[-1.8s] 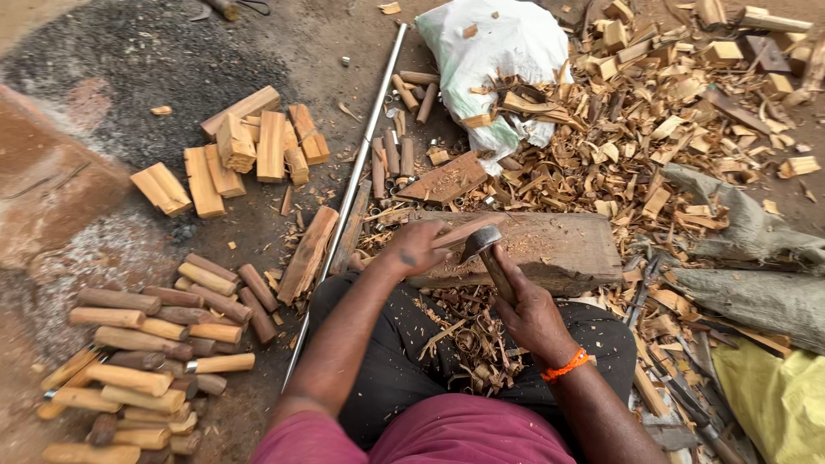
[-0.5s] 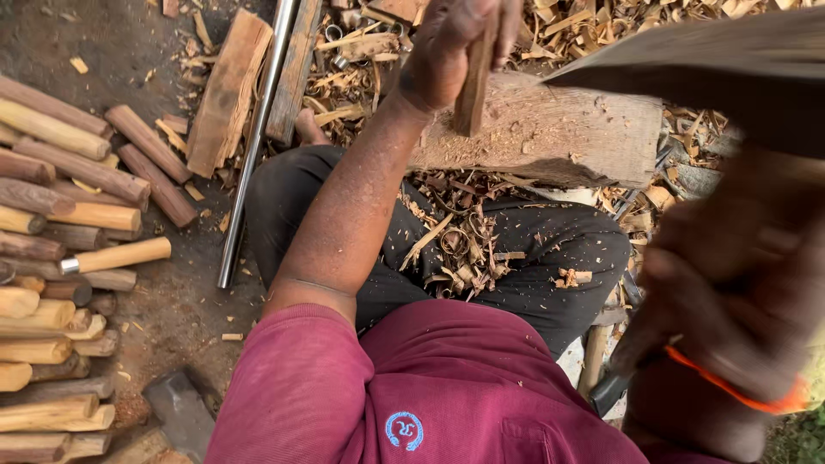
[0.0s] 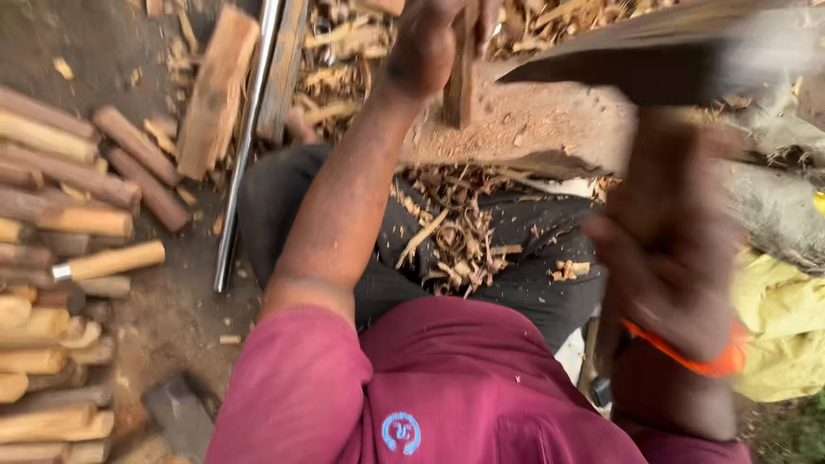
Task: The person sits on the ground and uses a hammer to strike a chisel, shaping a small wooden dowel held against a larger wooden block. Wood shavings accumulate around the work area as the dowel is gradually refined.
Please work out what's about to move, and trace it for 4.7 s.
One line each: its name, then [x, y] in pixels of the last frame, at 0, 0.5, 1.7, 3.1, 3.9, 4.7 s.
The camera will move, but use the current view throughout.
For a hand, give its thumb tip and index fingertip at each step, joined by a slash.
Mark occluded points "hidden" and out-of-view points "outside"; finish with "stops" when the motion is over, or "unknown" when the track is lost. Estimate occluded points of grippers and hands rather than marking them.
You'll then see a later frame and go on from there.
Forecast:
adze with steel head and wooden handle: [670, 103] [648, 94] [802, 80] [606, 110] [780, 89] [559, 92]
right hand: [584, 229]/[667, 138] [578, 228]/[644, 130] [611, 222]/[752, 130] [561, 231]/[617, 136] [625, 224]/[753, 140] [549, 198]/[588, 106]

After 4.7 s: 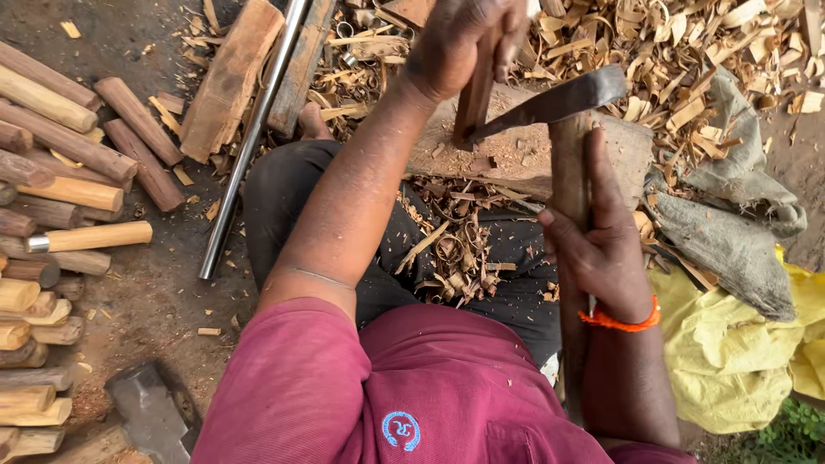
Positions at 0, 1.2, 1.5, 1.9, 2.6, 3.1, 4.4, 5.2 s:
adze with steel head and wooden handle: [570, 122] [534, 162] [519, 167] [756, 168] [781, 173] [778, 181] [535, 153] [809, 145]
reddish-brown rough wooden dowel: [478, 80] [485, 104] [466, 65] [484, 92] [491, 97] [488, 95] [480, 80] [482, 99]
left hand: outside/[508, 36] [513, 4]/[510, 36] outside [512, 4]/[513, 42] [526, 23]/[513, 59] [516, 15]/[518, 48] outside/[516, 32] [513, 25]/[517, 59]
right hand: [548, 221]/[596, 139] [518, 228]/[551, 167] [502, 232]/[541, 170] [608, 268]/[687, 202] [612, 256]/[679, 201] [586, 247]/[617, 195] [526, 234]/[558, 163] [616, 247]/[738, 164]

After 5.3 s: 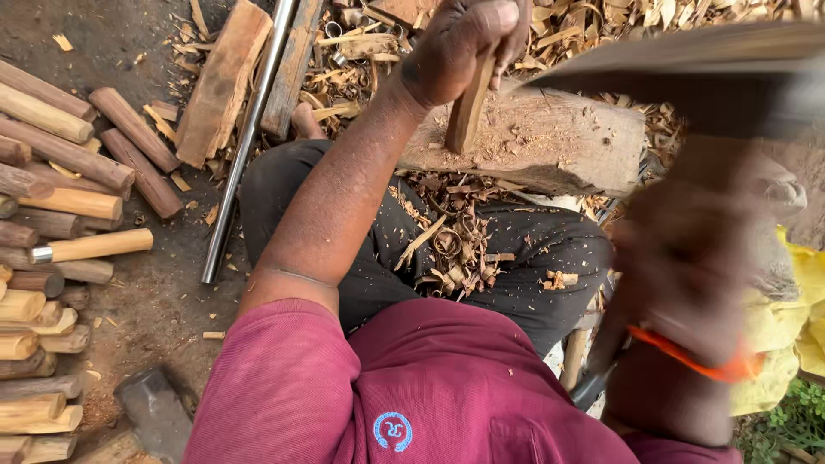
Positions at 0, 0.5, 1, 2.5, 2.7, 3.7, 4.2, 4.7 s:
adze with steel head and wooden handle: [728, 129] [785, 47] [783, 64] [687, 144] [549, 142] [795, 116] [701, 136] [634, 139]
reddish-brown rough wooden dowel: [472, 93] [475, 93] [468, 91] [461, 84] stops
left hand: [499, 16]/[503, 49] [507, 22]/[504, 57] [485, 17]/[498, 51] outside/[479, 37] outside/[483, 36] outside/[493, 39] outside/[483, 39] outside/[487, 38]
right hand: [588, 224]/[664, 132] [621, 255]/[673, 207] [628, 248]/[703, 163] [592, 251]/[684, 177] [526, 227]/[539, 143] [621, 239]/[675, 211] [594, 236]/[638, 182] [571, 239]/[648, 154]

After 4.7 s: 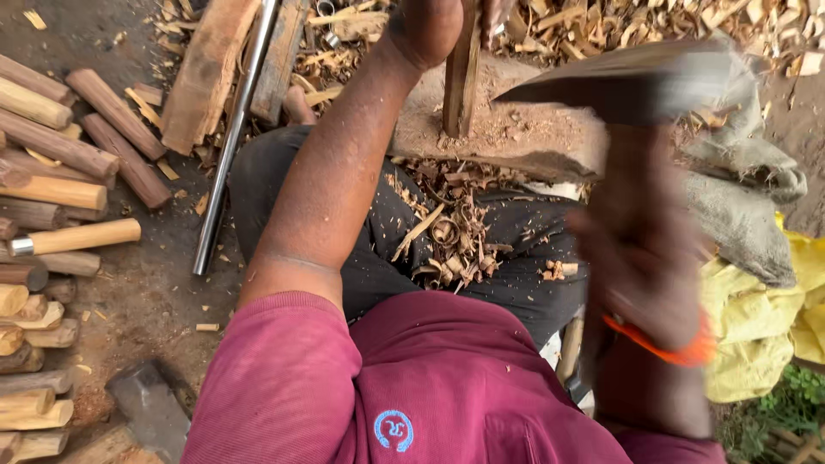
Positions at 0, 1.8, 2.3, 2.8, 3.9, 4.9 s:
adze with steel head and wooden handle: [641, 122] [785, 29] [773, 40] [652, 119] [580, 111] [592, 110]
reddish-brown rough wooden dowel: [462, 67] [466, 67] hidden hidden [408, 114] [433, 122]
right hand: [573, 228]/[655, 139] [599, 219]/[641, 166] [618, 250]/[718, 173] [592, 213]/[665, 132] [534, 167]/[600, 115] [545, 163]/[609, 112]

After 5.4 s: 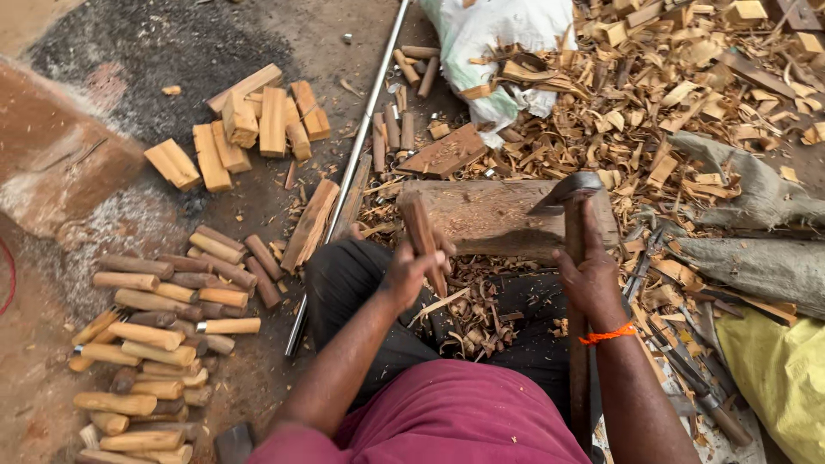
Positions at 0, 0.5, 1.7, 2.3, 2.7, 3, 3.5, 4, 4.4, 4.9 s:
adze with steel head and wooden handle: [577, 204] [585, 206] [501, 163] [576, 130] [527, 161] [614, 119] [642, 117] [630, 156] [557, 158] [496, 230]
reddish-brown rough wooden dowel: [421, 241] [441, 177] [454, 191] [466, 197] [455, 196] [458, 190] [459, 192] [462, 190] [458, 193] [464, 194]
left hand: [443, 257]/[446, 240] [421, 130]/[453, 130] [455, 143]/[469, 159] [463, 147]/[478, 164] [455, 144]/[471, 158] [456, 145]/[471, 159] [459, 146]/[473, 160] [459, 143]/[476, 155] [453, 143]/[473, 155] [452, 140]/[473, 147]
right hand: [554, 252]/[590, 200] [566, 260]/[602, 206] [512, 236]/[525, 153] [558, 238]/[622, 152] [529, 235]/[551, 156] [568, 222]/[647, 124] [602, 257]/[646, 179] [567, 258]/[589, 192] [562, 253]/[595, 184] [545, 284]/[532, 231]

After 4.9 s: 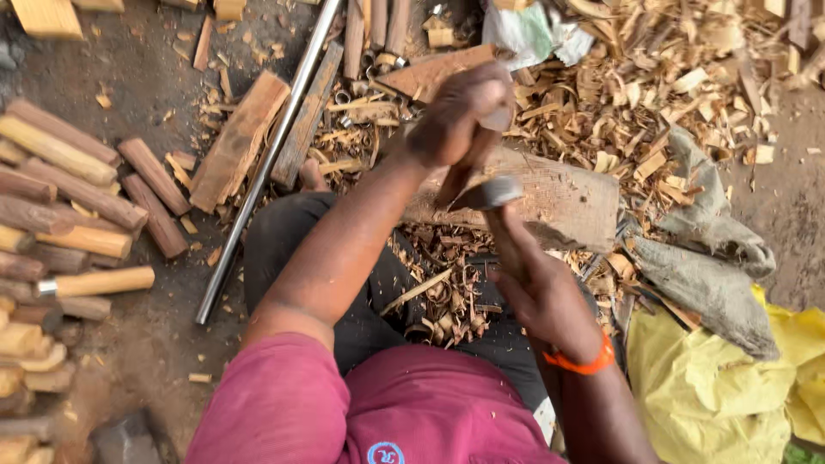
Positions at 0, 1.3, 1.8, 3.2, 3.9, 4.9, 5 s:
adze with steel head and wooden handle: [495, 209] [464, 201] [517, 217] [591, 169] [755, 168] [520, 177] [497, 177]
reddish-brown rough wooden dowel: [472, 157] [426, 126] [444, 118] [461, 148] [461, 145] [429, 129] [427, 130]
left hand: [484, 81]/[498, 94] [416, 53]/[433, 66] [427, 48]/[460, 62] [480, 89]/[492, 118] [475, 79]/[492, 108] [431, 61]/[435, 94] [429, 60]/[439, 90]
right hand: [526, 277]/[535, 222] [460, 267]/[481, 210] [544, 378]/[588, 366] [576, 288]/[663, 214] [606, 280]/[693, 227] [493, 274]/[525, 204] [486, 268]/[511, 199]

